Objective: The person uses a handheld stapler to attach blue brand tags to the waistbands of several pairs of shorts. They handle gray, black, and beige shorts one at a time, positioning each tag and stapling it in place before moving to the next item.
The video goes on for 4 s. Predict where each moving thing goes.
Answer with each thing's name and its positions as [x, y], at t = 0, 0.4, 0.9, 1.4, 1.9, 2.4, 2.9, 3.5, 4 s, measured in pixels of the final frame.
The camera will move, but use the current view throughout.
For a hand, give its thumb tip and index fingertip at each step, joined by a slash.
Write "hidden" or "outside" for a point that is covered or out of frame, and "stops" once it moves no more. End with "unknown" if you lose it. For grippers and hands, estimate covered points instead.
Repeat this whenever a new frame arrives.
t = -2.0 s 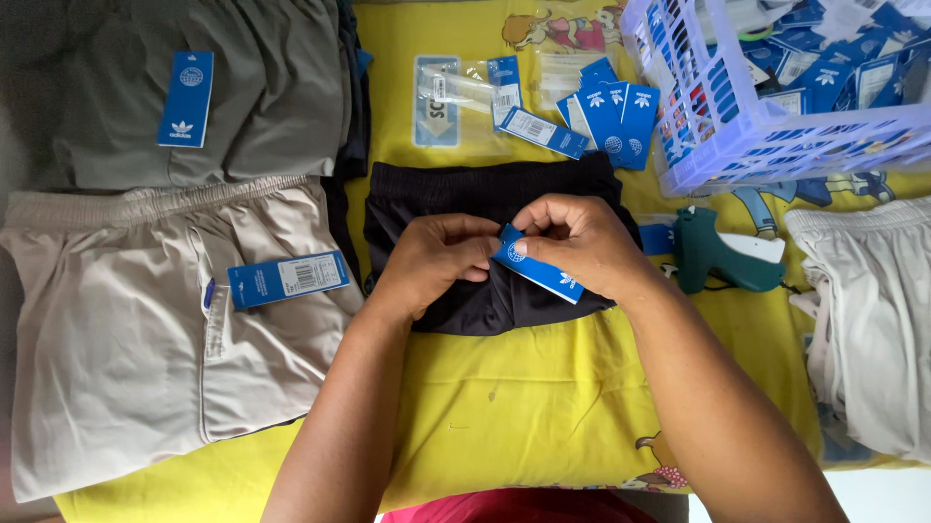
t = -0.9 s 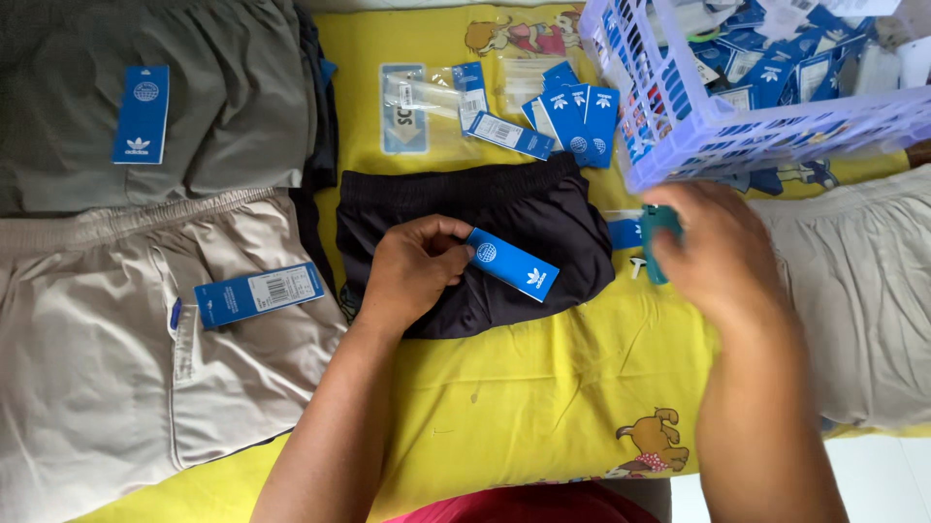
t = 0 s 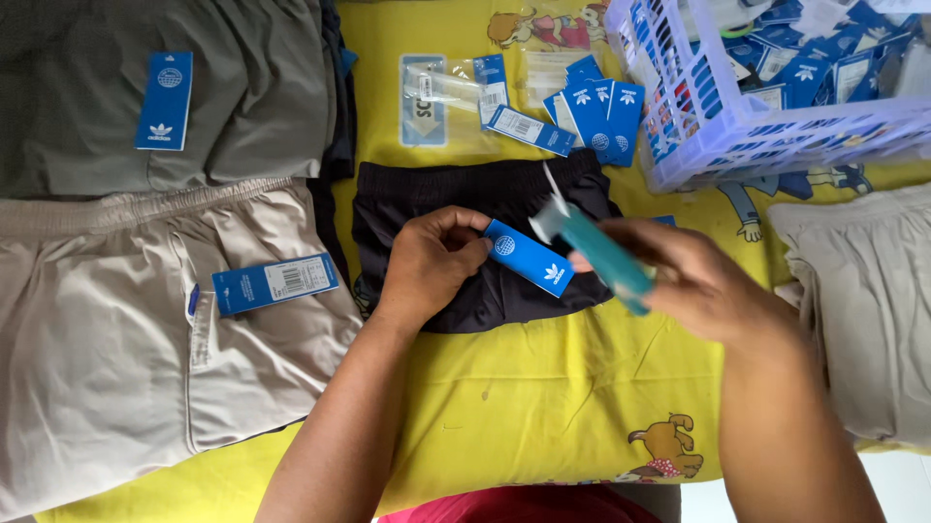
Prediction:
teal tagging gun: [596, 253] [566, 255] [541, 282] [532, 282] [529, 282] [531, 281] [538, 281] stops
blue brand tag: [528, 259] [526, 264] [503, 245] [501, 239] [500, 243] [498, 247] [501, 245] [503, 258] [504, 250]
left hand: [486, 244]/[494, 231] [485, 247]/[488, 227] [488, 253]/[492, 228] [488, 255]/[494, 230] [493, 262]/[506, 235] [481, 255]/[505, 225] [487, 250]/[489, 230] [500, 261]/[502, 240] [498, 256]/[500, 236]
right hand: [618, 284]/[581, 242] [557, 273]/[545, 232] [563, 290]/[537, 253] [559, 284]/[534, 253] [560, 258]/[529, 251] [539, 252]/[526, 244] [538, 256]/[525, 243] [529, 252]/[524, 253] [523, 258]/[529, 252]

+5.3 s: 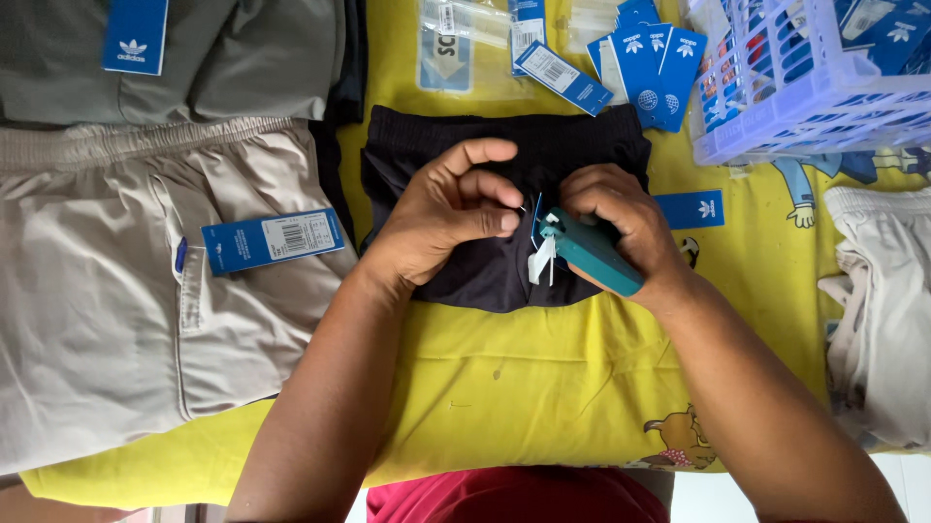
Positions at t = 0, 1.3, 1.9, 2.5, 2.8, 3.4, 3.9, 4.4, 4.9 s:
teal tagging gun: [589, 253] [592, 258] [585, 267] [592, 253] [628, 252] [742, 219] [688, 204] [718, 232] [718, 232]
black shorts: [506, 206] [507, 204] [506, 205] [507, 204] [506, 198] [510, 208] [529, 205] [521, 205] [481, 238]
blue brand tag: [535, 219] [546, 229] [547, 232] [541, 219] [538, 216] [541, 219] [541, 219] [542, 227] [514, 288]
left hand: [517, 227]/[512, 151] [537, 227]/[519, 117] [534, 242]/[512, 129] [533, 251]/[510, 123] [516, 212]/[514, 140] [433, 179]/[393, 130] [443, 187]/[390, 112] [442, 184]/[417, 136] [385, 212]/[361, 138]
right hand: [559, 255]/[568, 227] [558, 242]/[568, 221] [575, 223]/[582, 237] [579, 224]/[576, 222] [647, 247]/[626, 219] [752, 256]/[773, 196] [677, 205]/[704, 150] [580, 184]/[626, 97] [568, 192]/[576, 112]

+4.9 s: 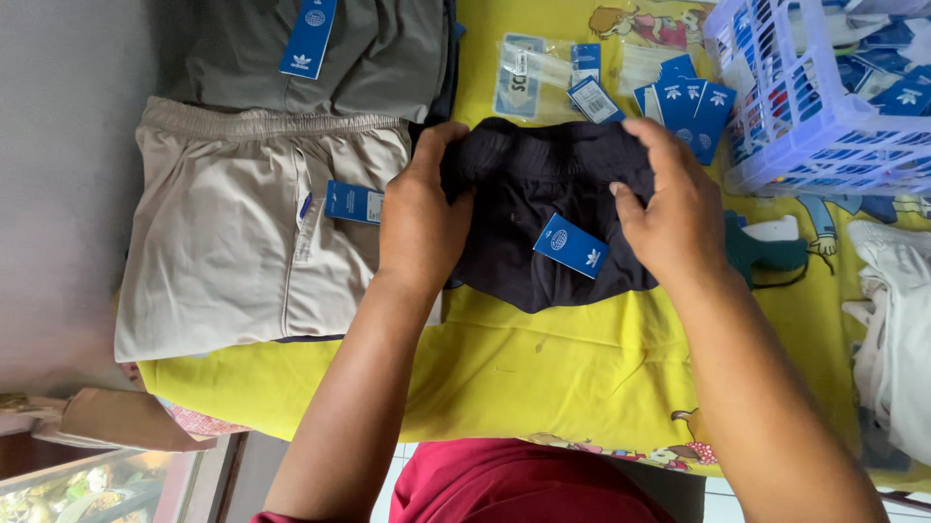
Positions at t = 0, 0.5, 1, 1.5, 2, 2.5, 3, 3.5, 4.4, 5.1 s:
black shorts: [544, 212] [483, 188] [365, 217] [333, 204] [302, 203] [307, 209] [310, 218] stops
blue brand tag: [570, 245] [495, 270] [357, 284] [304, 250] [246, 220] [293, 240] [322, 252] stops
left hand: [470, 186]/[465, 123] [358, 210]/[355, 112] [213, 221]/[175, 138] [164, 189]/[110, 105] [158, 154]/[135, 101] [258, 207]/[229, 151] [314, 247]/[283, 180] [222, 210]/[226, 169] [532, 284]/[533, 215] [633, 324]/[647, 288]
right hand: [617, 187]/[630, 119] [573, 166]/[602, 103] [422, 199]/[428, 135] [366, 179]/[374, 113] [258, 211]/[248, 118] [269, 258]/[281, 174] [398, 252]/[410, 180] [463, 268]/[472, 214] [543, 273]/[543, 192] [693, 296]/[701, 269]

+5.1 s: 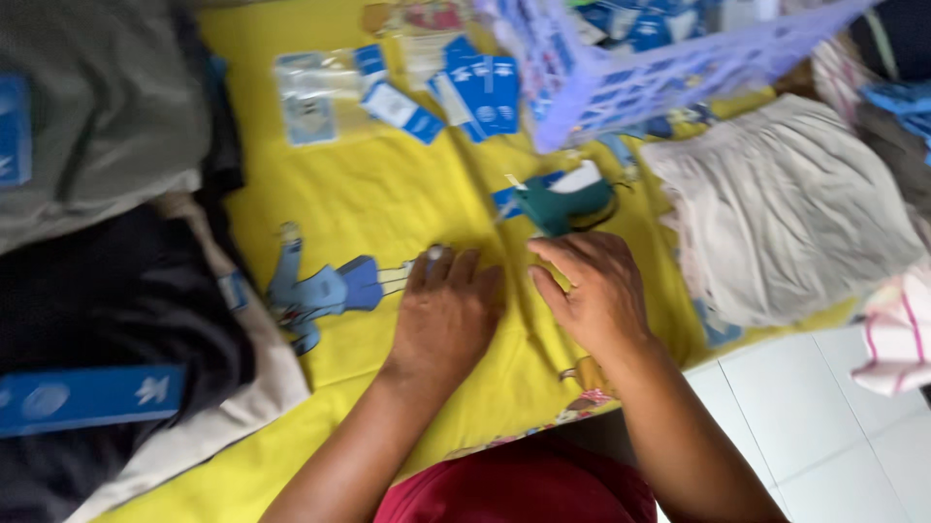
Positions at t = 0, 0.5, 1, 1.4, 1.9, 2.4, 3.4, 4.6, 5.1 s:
beige shorts: [786, 211] [836, 201] [852, 202] [859, 207] [782, 217] [725, 254] [752, 244] [584, 248] [345, 206]
left hand: [497, 312]/[495, 275] [602, 309]/[611, 271] [700, 220]/[689, 221] [769, 196]/[687, 205] [728, 295]/[714, 282] [640, 224]/[659, 231] [706, 228]/[646, 211] [491, 259]/[476, 215] [252, 217]/[209, 170]
right hand: [531, 271]/[526, 246] [694, 227]/[727, 189] [758, 205]/[765, 191] [780, 211]/[787, 190] [815, 188]/[869, 183] [786, 234]/[813, 236] [818, 242]/[878, 226] [688, 226]/[706, 204] [451, 160]/[459, 142]

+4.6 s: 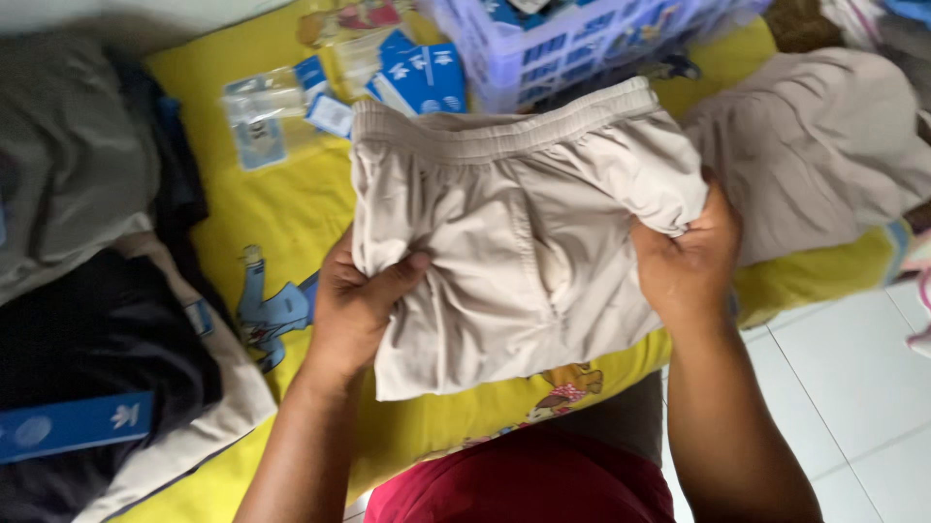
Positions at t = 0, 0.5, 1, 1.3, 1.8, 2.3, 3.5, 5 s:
teal tagging gun: [519, 187] [519, 187] [519, 187] [519, 187] [519, 187] [519, 187] [519, 187] [469, 159]
beige shorts: [521, 240] [279, 225] [297, 212] [324, 203] stops
left hand: [424, 262]/[404, 218] [200, 246]/[154, 206] [261, 205]/[237, 194] [285, 223]/[265, 202] [302, 220]/[293, 205] [301, 218]/[299, 210] [269, 189]/[274, 182] [279, 189]/[281, 175]
right hand: [642, 200]/[657, 174] [372, 165]/[373, 147] [308, 175]/[290, 168] [334, 206]/[329, 187] [333, 200]/[324, 195] [309, 196]/[315, 184] [426, 184]/[407, 169] [494, 186]/[469, 124]

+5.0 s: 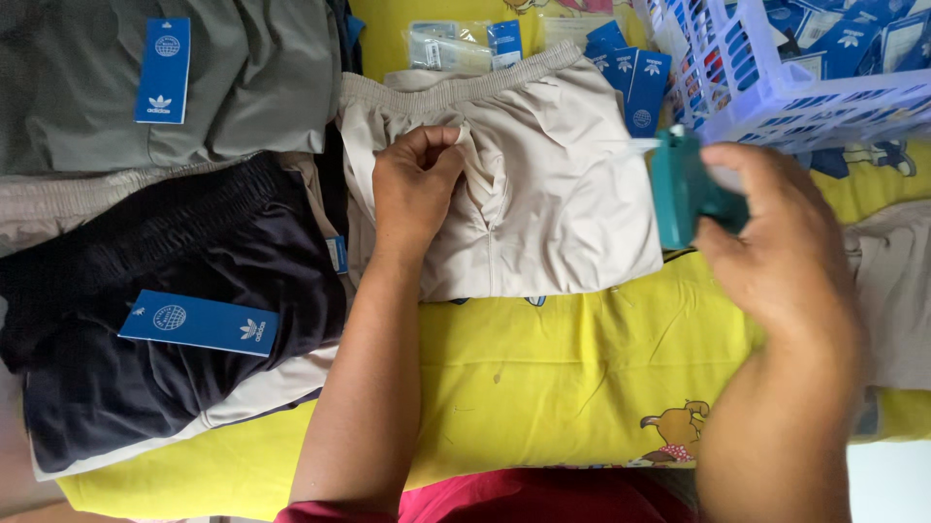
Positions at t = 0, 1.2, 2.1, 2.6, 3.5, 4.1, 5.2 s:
teal tagging gun: [689, 189] [509, 175] [508, 180] [516, 180] [521, 177] [524, 172] [518, 180]
left hand: [455, 150]/[460, 136] [450, 149]/[457, 132] [461, 155]/[464, 135] [441, 145]/[469, 136] [471, 160]/[472, 151] [469, 157]/[467, 147] [479, 174]/[483, 144]
right hand: [707, 225]/[708, 154] [515, 181]/[509, 154] [511, 188]/[505, 157] [512, 185]/[507, 157] [503, 186]/[503, 164] [496, 188]/[502, 165] [505, 185]/[516, 178]

